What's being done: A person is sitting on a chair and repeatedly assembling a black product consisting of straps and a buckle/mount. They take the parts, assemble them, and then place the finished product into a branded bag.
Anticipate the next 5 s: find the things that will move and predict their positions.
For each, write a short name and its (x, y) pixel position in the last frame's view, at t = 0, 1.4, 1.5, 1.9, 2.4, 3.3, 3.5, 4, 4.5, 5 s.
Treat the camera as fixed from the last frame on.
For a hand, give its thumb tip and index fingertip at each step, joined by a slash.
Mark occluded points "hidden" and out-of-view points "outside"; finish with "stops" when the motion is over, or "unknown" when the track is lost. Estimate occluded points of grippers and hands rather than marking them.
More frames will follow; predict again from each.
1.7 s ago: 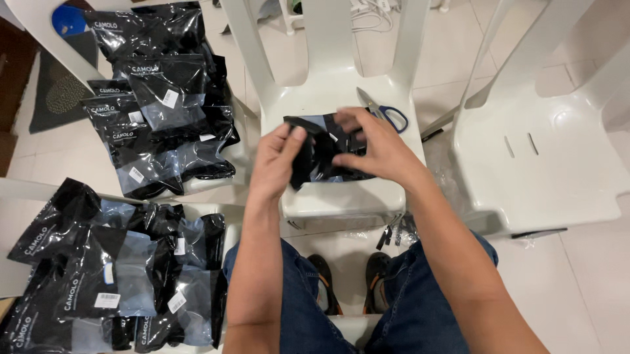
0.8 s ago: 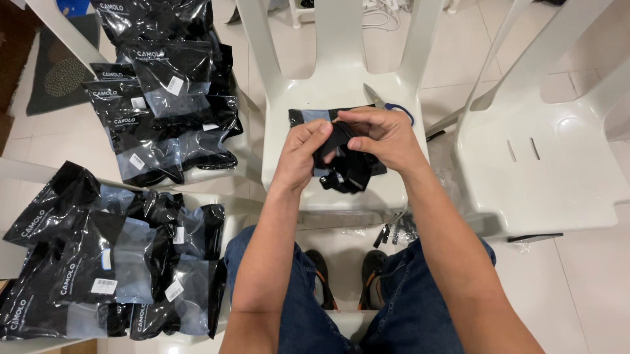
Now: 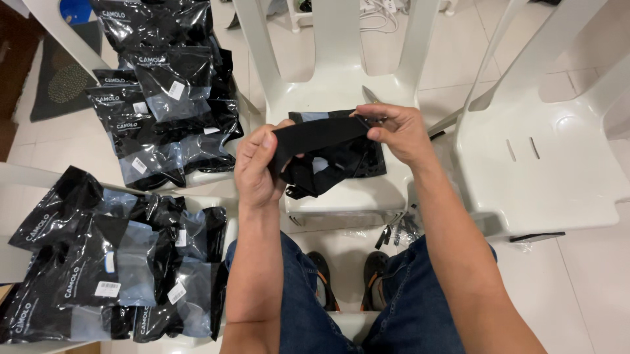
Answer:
black head strap with mount: (322, 152) (324, 161) (326, 150) (330, 161) (338, 174) (334, 150) (338, 151) (326, 165) (329, 146) (341, 150)
left hand: (273, 136)/(287, 160) (306, 123)/(325, 146) (294, 123)/(315, 149) (306, 129)/(322, 160) (335, 141)/(338, 172) (341, 140)/(340, 146) (347, 144)/(335, 147) (316, 124)/(320, 141) (289, 116)/(302, 128) (305, 141)/(313, 152)
right hand: (365, 139)/(361, 112) (337, 136)/(339, 137) (353, 121)/(358, 127) (353, 160)/(359, 150) (332, 176)/(320, 146) (339, 164)/(338, 124) (333, 160)/(332, 129) (334, 166)/(331, 124) (343, 123)/(341, 121) (366, 132)/(355, 115)

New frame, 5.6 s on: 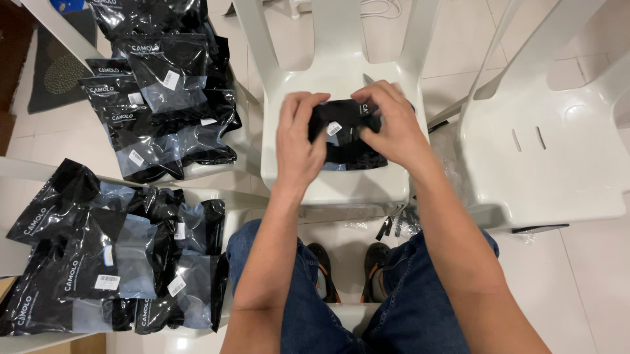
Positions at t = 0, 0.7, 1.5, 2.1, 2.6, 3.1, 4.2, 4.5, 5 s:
black head strap with mount: (344, 131) (352, 145) (338, 161) (328, 155) (339, 122) (327, 111) (342, 139) (340, 146) (339, 148)
left hand: (321, 128)/(330, 101) (340, 126)/(335, 120) (326, 123)/(319, 143) (296, 109)/(290, 135) (342, 153)/(314, 123) (279, 117)/(270, 116) (331, 119)/(340, 122) (321, 116)/(329, 126) (317, 116)/(323, 125)
right hand: (369, 134)/(356, 104) (348, 127)/(356, 110) (350, 142)/(350, 142) (357, 143)/(359, 141) (377, 108)/(378, 103) (373, 115)/(386, 104) (356, 126)/(358, 115) (350, 138)/(352, 121) (353, 141)/(356, 123)

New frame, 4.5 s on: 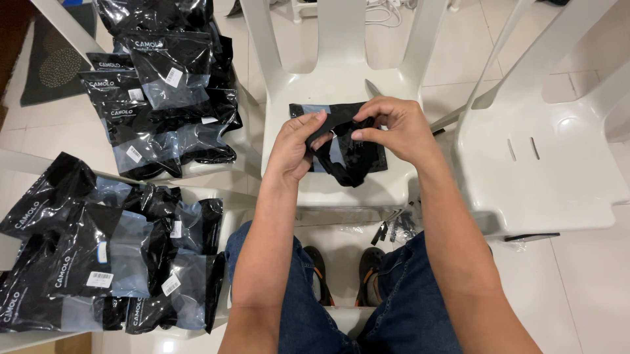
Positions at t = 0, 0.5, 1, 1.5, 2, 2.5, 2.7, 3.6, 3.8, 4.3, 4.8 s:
black head strap with mount: (344, 148) (342, 150) (344, 146) (348, 111) (320, 118) (296, 104) (295, 102) (340, 102) (312, 107) (308, 111) (313, 107)
left hand: (325, 119)/(333, 129) (321, 118)/(327, 127) (331, 125)/(332, 125) (311, 139)/(309, 117) (267, 128)/(256, 100) (257, 99)/(248, 91) (248, 93)/(243, 88) (329, 111)/(346, 120) (307, 105)/(323, 112) (319, 113)/(315, 109) (321, 120)/(318, 108)
right hand: (353, 140)/(356, 124) (356, 144)/(359, 126) (361, 131)/(365, 115) (389, 102)/(401, 98) (378, 123)/(388, 114) (342, 148)/(351, 138) (344, 137)/(351, 136) (333, 129)/(341, 118) (353, 122)/(341, 115) (364, 147)/(377, 144) (358, 143)/(374, 140)

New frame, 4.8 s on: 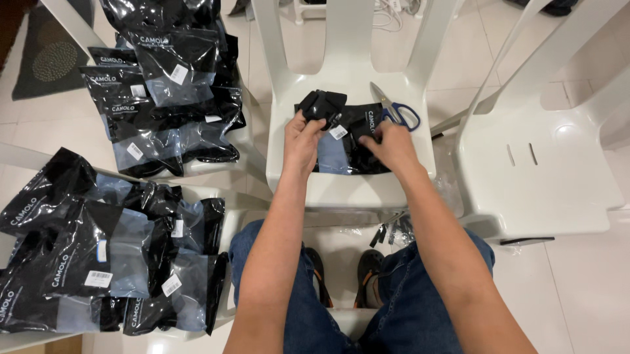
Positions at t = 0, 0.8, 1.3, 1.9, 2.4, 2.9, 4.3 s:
black head strap with mount: (321, 107) (317, 101) (318, 97) (318, 95) (319, 96) (322, 99) (340, 173)
black phone clamp: (372, 138) (381, 114) (377, 120) (375, 128) (379, 124) (377, 123) (384, 110)
left hand: (328, 120)/(325, 108) (323, 119)/(318, 99) (326, 114)/(321, 94) (327, 118)/(328, 105) (327, 116)/(335, 120) (329, 117)/(336, 133) (353, 157)/(351, 161)
right hand: (362, 145)/(378, 142) (359, 128)/(370, 108) (356, 130)/(387, 111) (350, 133)/(382, 119) (356, 132)/(383, 115) (352, 132)/(379, 114) (371, 132)/(370, 126)

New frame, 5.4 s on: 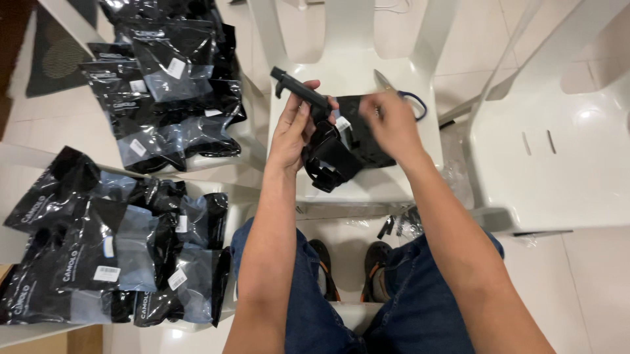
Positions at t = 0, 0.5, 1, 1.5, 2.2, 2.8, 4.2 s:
black phone clamp: (301, 90) (277, 85) (282, 86) (295, 88) (306, 94) (307, 94) (311, 91)
black thumbscrew: hidden (354, 136) (345, 138) (335, 131) (340, 129) (335, 131) (341, 122)
left hand: (308, 110)/(318, 89) (288, 104)/(300, 81) (294, 100)/(304, 79) (305, 100)/(318, 81) (313, 103)/(324, 87) (311, 105)/(320, 87) (317, 102)/(324, 90)
right hand: (362, 110)/(362, 108) (354, 142)/(361, 140) (342, 138)/(342, 129) (337, 134)/(336, 130) (330, 139)/(360, 145) (333, 137)/(336, 130) (331, 137)/(350, 124)

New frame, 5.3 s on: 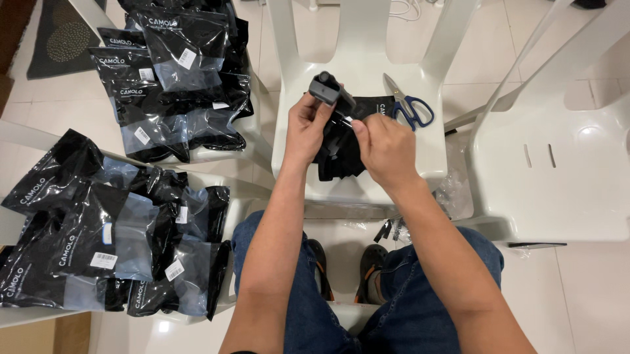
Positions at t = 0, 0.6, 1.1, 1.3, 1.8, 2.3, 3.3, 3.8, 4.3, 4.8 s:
black phone clamp: (332, 93) (322, 86) (323, 87) (327, 87) (327, 86) (333, 86) (332, 84) (346, 91) (353, 100) (346, 89)
left hand: (335, 102)/(336, 88) (324, 97)/(327, 83) (324, 100)/(326, 85) (332, 100)/(334, 83) (326, 102)/(328, 84) (333, 100)/(338, 87) (332, 97)/(338, 93) (339, 105)/(347, 98) (349, 110)/(355, 101) (342, 107)/(346, 101)
right hand: (355, 129)/(364, 133) (350, 133)/(352, 121) (340, 139)/(350, 123) (348, 137)/(357, 124) (350, 133)/(355, 121) (348, 136)/(358, 128) (348, 141)/(353, 125) (366, 123)/(366, 136) (360, 139)/(367, 143) (356, 138)/(365, 139)

